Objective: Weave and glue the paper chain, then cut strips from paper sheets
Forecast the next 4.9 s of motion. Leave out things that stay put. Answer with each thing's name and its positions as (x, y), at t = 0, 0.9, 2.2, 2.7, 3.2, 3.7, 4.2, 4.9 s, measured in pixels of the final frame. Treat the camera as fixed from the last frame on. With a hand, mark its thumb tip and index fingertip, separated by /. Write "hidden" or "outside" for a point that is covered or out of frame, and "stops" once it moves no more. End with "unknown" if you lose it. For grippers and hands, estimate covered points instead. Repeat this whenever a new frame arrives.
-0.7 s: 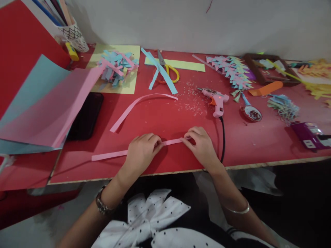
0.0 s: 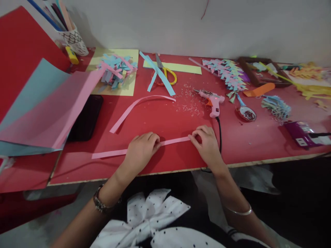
straight folded pink paper strip: (146, 146) (143, 148) (138, 149) (143, 147) (144, 146) stops
left hand: (159, 144)/(155, 144) (154, 145)/(149, 147) (96, 155)/(96, 159) (162, 165)/(158, 146) (167, 168)/(161, 145) (167, 167)/(160, 145) (137, 171)/(132, 150) (115, 174)/(112, 154)
right hand: (190, 133)/(192, 139) (163, 142)/(165, 145) (164, 141)/(167, 145) (163, 139)/(166, 144) (169, 136)/(172, 142) (186, 134)/(187, 140) (185, 135)/(187, 140) (122, 183)/(126, 158)

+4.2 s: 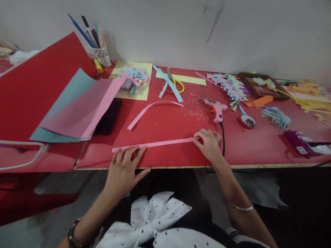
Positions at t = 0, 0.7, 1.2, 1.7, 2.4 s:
left hand: (148, 165)/(145, 146) (128, 166)/(127, 149) stops
right hand: (192, 136)/(193, 142) (136, 173)/(140, 152) (132, 174)/(139, 148) (153, 163)/(157, 143) (188, 146)/(190, 135)

